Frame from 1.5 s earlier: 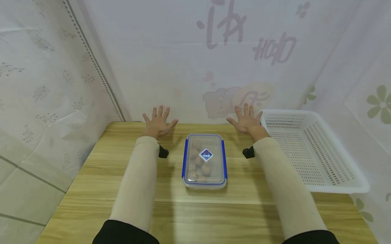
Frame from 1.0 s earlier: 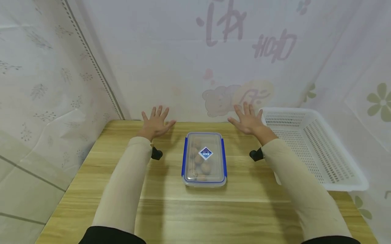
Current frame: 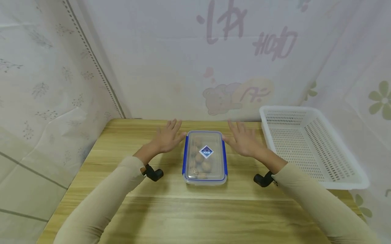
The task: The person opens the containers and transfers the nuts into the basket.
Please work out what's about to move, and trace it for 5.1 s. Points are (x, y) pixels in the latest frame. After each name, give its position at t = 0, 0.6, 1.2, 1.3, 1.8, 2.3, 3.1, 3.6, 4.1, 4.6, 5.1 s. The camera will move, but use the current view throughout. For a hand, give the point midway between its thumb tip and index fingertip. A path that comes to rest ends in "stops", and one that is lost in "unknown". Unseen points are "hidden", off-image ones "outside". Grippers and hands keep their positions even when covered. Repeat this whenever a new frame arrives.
left hand: (178, 127) (185, 140) (182, 140) (182, 140) (181, 140) (181, 140) (181, 140) (181, 140) (180, 142) stops
right hand: (222, 128) (215, 141) (219, 144) (219, 144) (220, 144) (220, 144) (223, 143) (216, 146) (215, 147) stops

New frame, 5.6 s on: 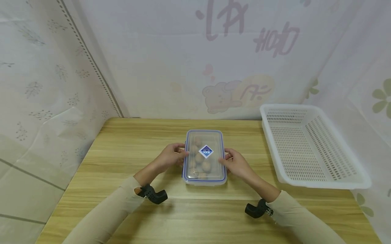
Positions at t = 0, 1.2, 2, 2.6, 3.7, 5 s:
clear plastic lid with blue trim: (205, 155) (206, 147) (201, 119) (187, 128) (152, 149) (150, 161)
left hand: (183, 150) (183, 138) (175, 129) (164, 120) (131, 143) (127, 158)
right hand: (216, 155) (220, 144) (219, 126) (203, 118) (169, 140) (159, 163)

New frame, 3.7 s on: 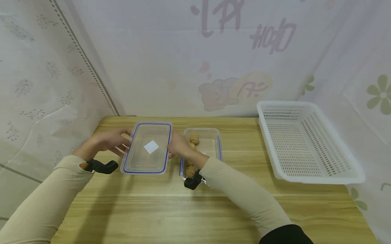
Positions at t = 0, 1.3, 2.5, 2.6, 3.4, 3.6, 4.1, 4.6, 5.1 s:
clear plastic lid with blue trim: (148, 148) (147, 160) stops
left hand: (127, 141) (124, 157) (158, 137) (165, 140) (179, 150) stops
right hand: (166, 138) (155, 162) (190, 131) (192, 134) (189, 140) stops

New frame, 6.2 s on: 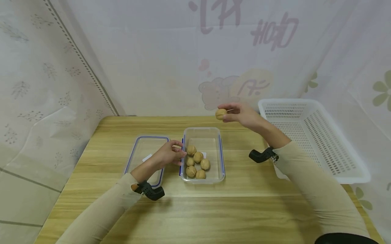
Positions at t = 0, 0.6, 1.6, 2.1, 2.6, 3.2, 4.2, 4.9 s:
walnut: (221, 114) (262, 104) (276, 116) (271, 121) stops
right hand: (216, 112) (258, 102) (273, 116) (268, 120) (263, 120) (264, 118) (265, 107) (239, 110)

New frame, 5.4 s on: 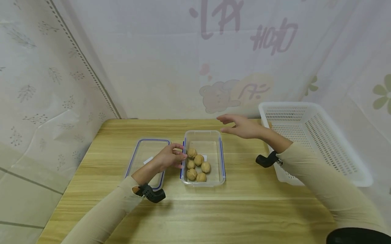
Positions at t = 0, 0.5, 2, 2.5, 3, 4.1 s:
walnut: (192, 153) (192, 153) (191, 153) (191, 152) (197, 138) (246, 105)
right hand: (214, 124) (195, 138) (184, 153) (184, 152) (190, 138) (240, 102)

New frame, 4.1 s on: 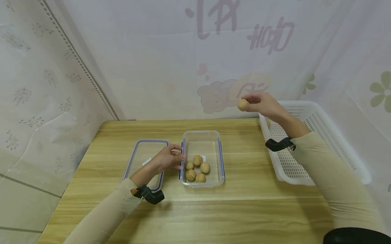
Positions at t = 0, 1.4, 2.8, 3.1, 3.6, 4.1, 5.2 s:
walnut: (243, 104) (282, 114) (274, 123) stops
right hand: (237, 102) (279, 111) (271, 122) (272, 122) (277, 114) (273, 105) (231, 115)

